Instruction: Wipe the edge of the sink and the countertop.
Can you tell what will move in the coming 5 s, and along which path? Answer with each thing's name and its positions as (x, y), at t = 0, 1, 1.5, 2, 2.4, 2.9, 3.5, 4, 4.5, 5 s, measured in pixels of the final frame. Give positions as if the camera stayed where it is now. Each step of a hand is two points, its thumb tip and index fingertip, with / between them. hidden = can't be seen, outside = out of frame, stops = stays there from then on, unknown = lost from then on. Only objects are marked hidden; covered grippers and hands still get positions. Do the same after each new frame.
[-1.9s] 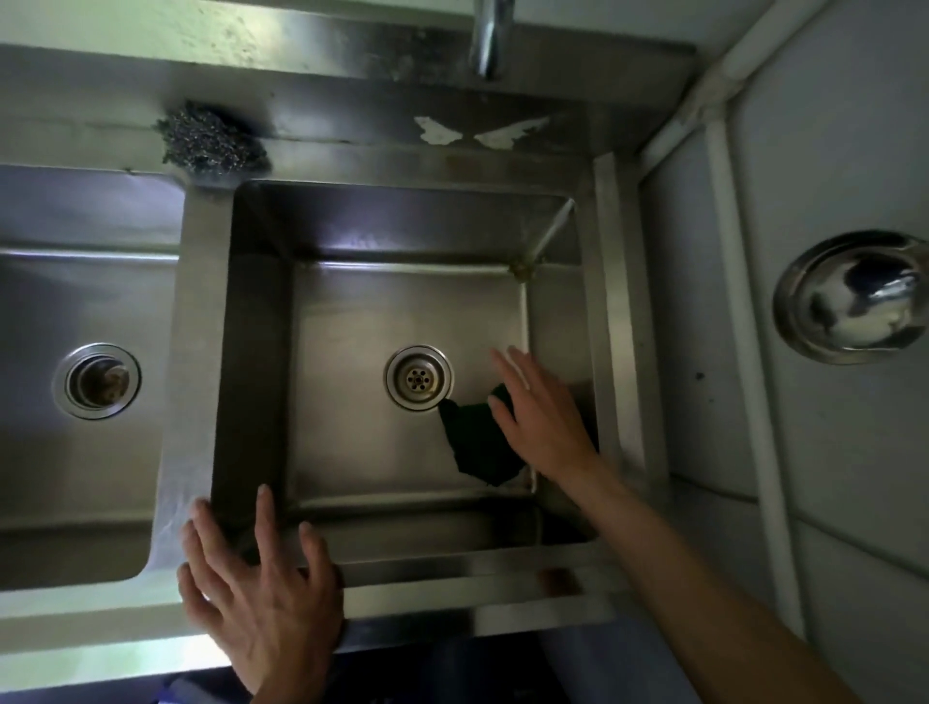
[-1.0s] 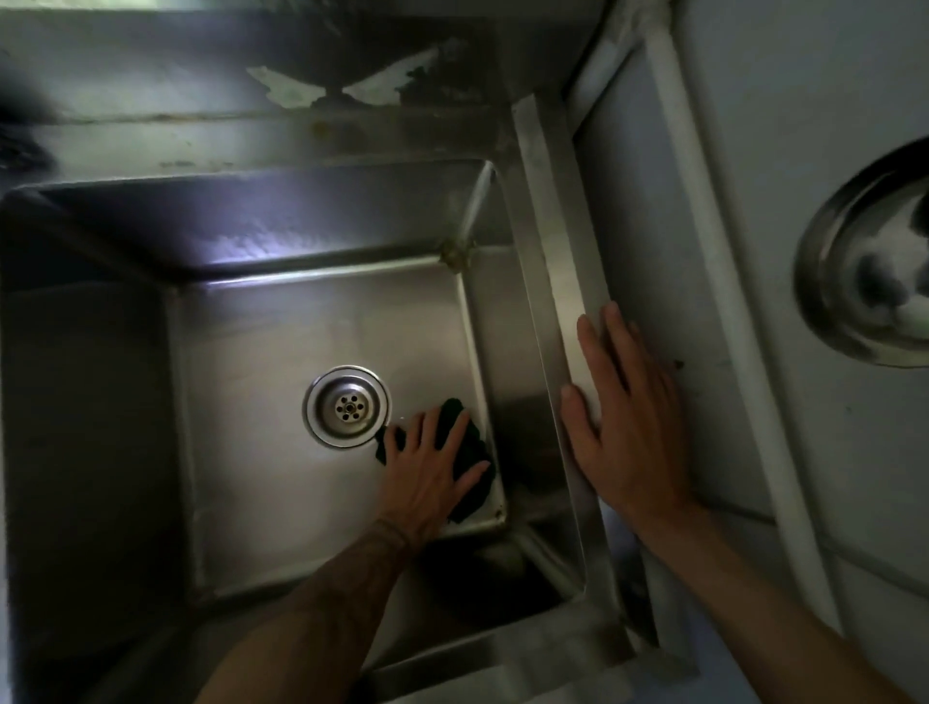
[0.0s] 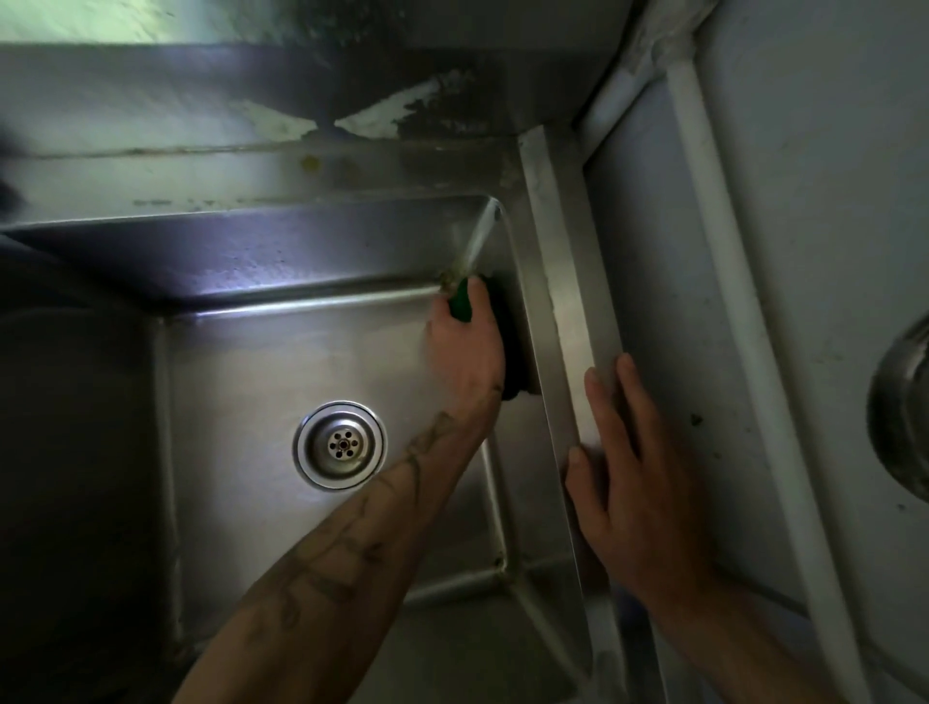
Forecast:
green cleaning rag: (479, 331) (477, 305) (489, 333) (511, 406) (516, 434) (529, 490) (507, 510) (516, 548) (556, 605) (564, 623)
left hand: (469, 279)/(467, 298) (472, 261)/(466, 279) (485, 289)/(482, 296) (505, 364)/(507, 373) (510, 386)/(513, 393) (525, 443)/(528, 445) (508, 489)/(499, 485) (515, 526)/(515, 530) (547, 536)/(544, 562) (549, 540)/(551, 570)
right hand: (573, 452)/(598, 375) (569, 452)/(596, 376) (570, 453)/(597, 372) (571, 447)/(599, 374) (573, 444)/(600, 370) (575, 444)/(601, 371) (578, 444)/(604, 372) (580, 443)/(605, 373) (581, 450)/(603, 376) (593, 474)/(605, 405)

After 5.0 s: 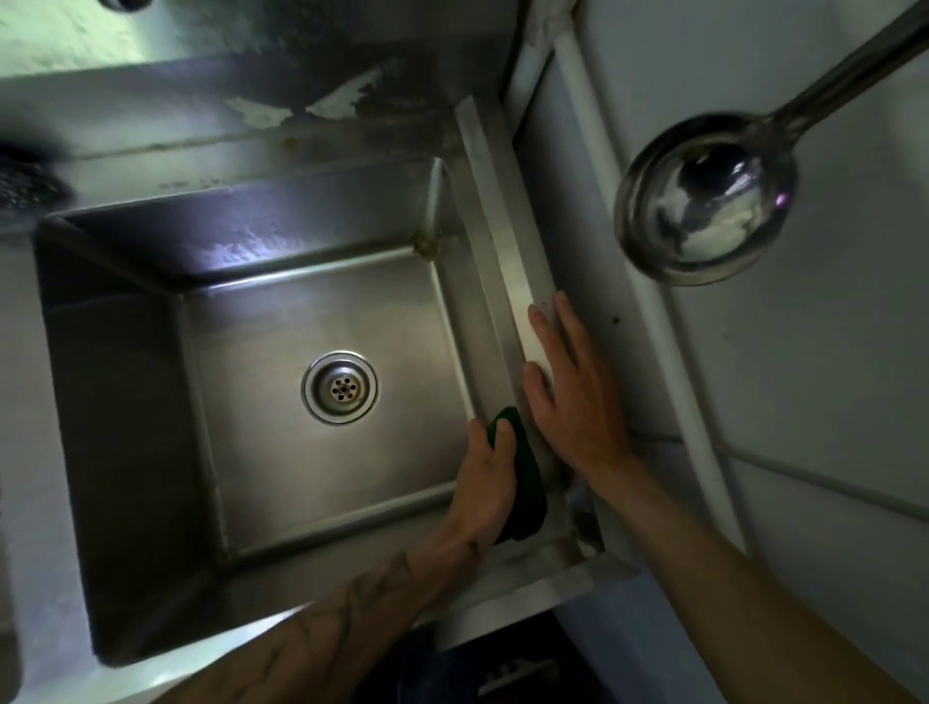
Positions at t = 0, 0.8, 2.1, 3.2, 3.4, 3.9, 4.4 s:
green cleaning rag: (517, 475) (543, 372) (479, 182) (534, 370) (551, 408) (563, 442) (581, 524)
left hand: (503, 418)/(508, 443) (592, 398)/(587, 346) (541, 195)/(527, 156) (585, 426)/(592, 376) (586, 453)/(597, 405) (590, 484)/(606, 439) (595, 597)/(625, 541)
right hand: (531, 365)/(536, 311) (587, 431)/(619, 404) (571, 448)/(610, 427) (605, 509)/(631, 491) (614, 521)/(638, 499) (618, 548)/(642, 522) (661, 595)/(696, 546)

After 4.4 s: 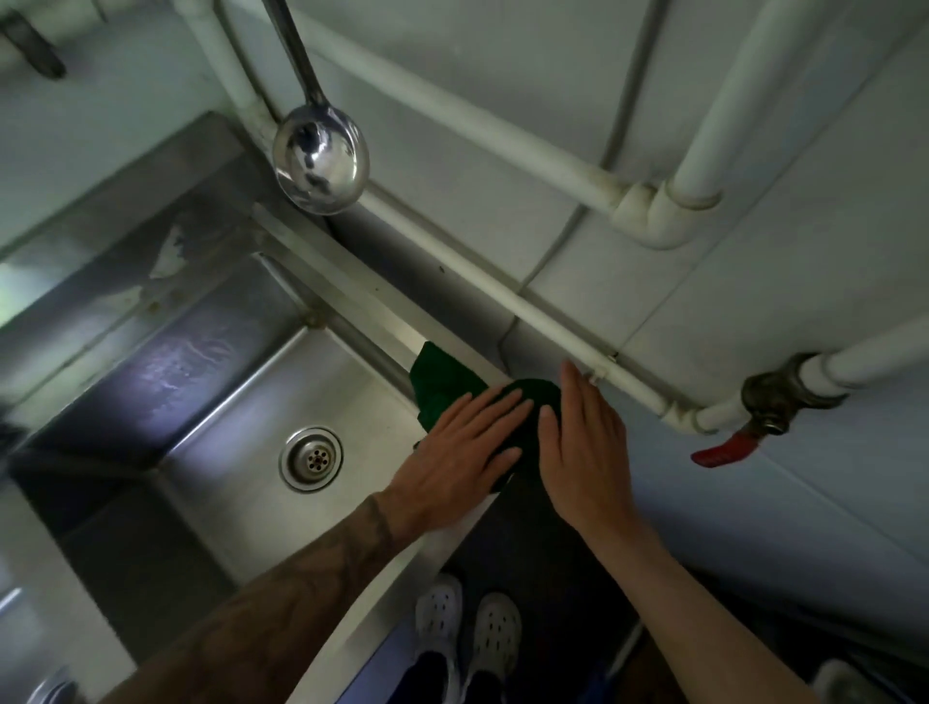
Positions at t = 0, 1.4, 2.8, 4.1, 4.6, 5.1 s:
green cleaning rag: (479, 406) (464, 476) (285, 669) (104, 675) (21, 578) (20, 562)
left hand: (515, 446)/(524, 399) (353, 632)/(339, 567) outside outside outside outside
right hand: (549, 409)/(568, 366) (433, 460)/(439, 427) (270, 673)/(279, 622) (42, 643)/(51, 593) outside outside

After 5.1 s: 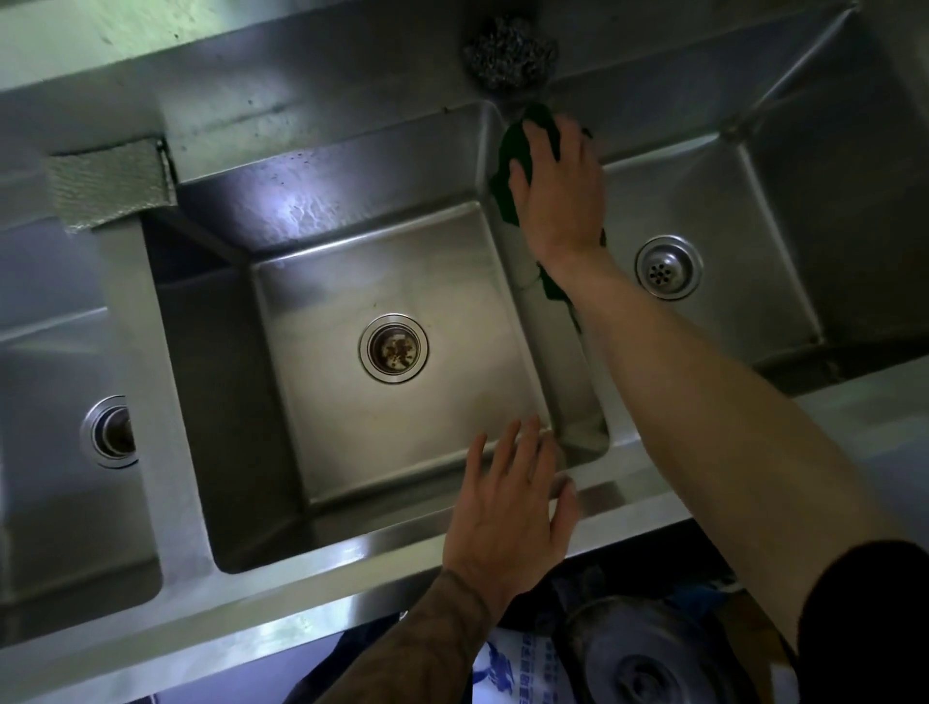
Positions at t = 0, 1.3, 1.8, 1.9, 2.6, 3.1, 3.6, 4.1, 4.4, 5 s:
green cleaning rag: (540, 196) (579, 295) (667, 415) (675, 426) (486, 520) (488, 534) (486, 530) (290, 589) (192, 600) (179, 456)
left hand: (563, 482)/(542, 440) (559, 483)/(540, 446) (558, 481)/(539, 445) (552, 480)/(538, 443) (332, 558)/(337, 506) (320, 565)/(327, 510) (285, 568)/(298, 519) (99, 616)/(104, 554) (101, 617)/(125, 554) (121, 610)/(135, 557)
right hand: (523, 160)/(538, 119) (566, 306)/(572, 262) (654, 409)/(661, 371) (640, 433)/(649, 394) (445, 524)/(474, 481) (445, 522)/(479, 481) (453, 518)/(478, 480) (265, 585)/(292, 544) (163, 568)/(195, 518) (123, 386)/(175, 359)

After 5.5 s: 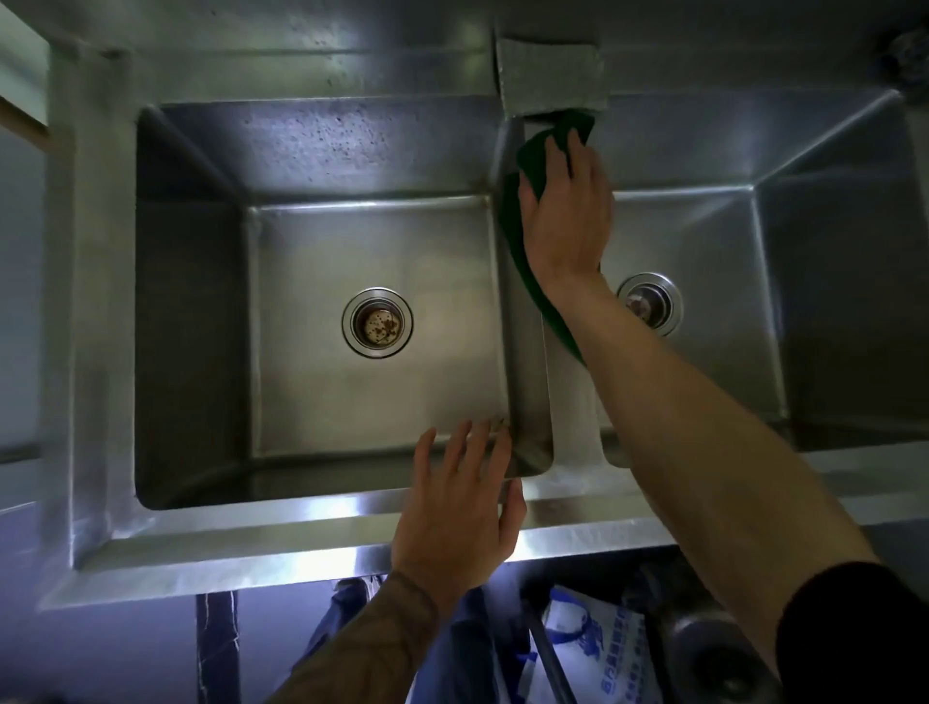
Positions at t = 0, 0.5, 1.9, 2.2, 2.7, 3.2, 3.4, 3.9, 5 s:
green cleaning rag: (546, 225) (550, 228) (526, 515) (554, 519) (512, 528) (260, 551) (243, 550) (83, 402) (60, 254)
left hand: (508, 481)/(494, 437) (509, 481)/(495, 438) (404, 492)/(398, 454) (273, 506)/(261, 465) (267, 505)/(259, 461) (72, 542)/(48, 492) (60, 538)/(47, 495) (21, 530)/(41, 513) (37, 510)/(58, 514)
right hand: (530, 178)/(559, 139) (526, 191)/(554, 152) (451, 550)/(459, 484) (484, 540)/(492, 475) (457, 538)/(453, 472) (173, 593)/(176, 512) (151, 575)/(145, 505) (27, 393)/(11, 336) outside

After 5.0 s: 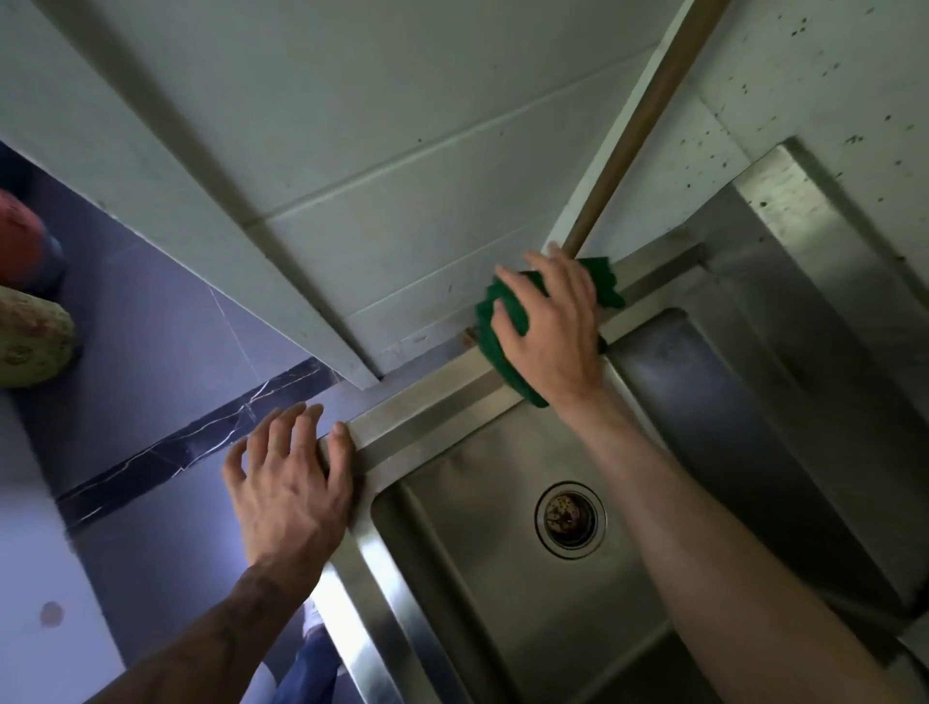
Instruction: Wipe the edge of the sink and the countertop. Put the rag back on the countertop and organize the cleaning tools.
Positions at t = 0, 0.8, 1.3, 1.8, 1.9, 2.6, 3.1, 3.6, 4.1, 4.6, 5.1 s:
green cleaning rag: (540, 322) (631, 283) (458, 366) (345, 450) (334, 481) outside hidden hidden hidden hidden hidden
left hand: (337, 432)/(322, 418) (336, 431)/(324, 420) (332, 432)/(326, 420) (273, 451)/(301, 470) (275, 462)/(296, 478) unknown
right hand: (501, 297)/(511, 268) (610, 242)/(620, 226) (423, 356)/(436, 332) (311, 456)/(331, 421) (303, 482)/(327, 448) outside unknown

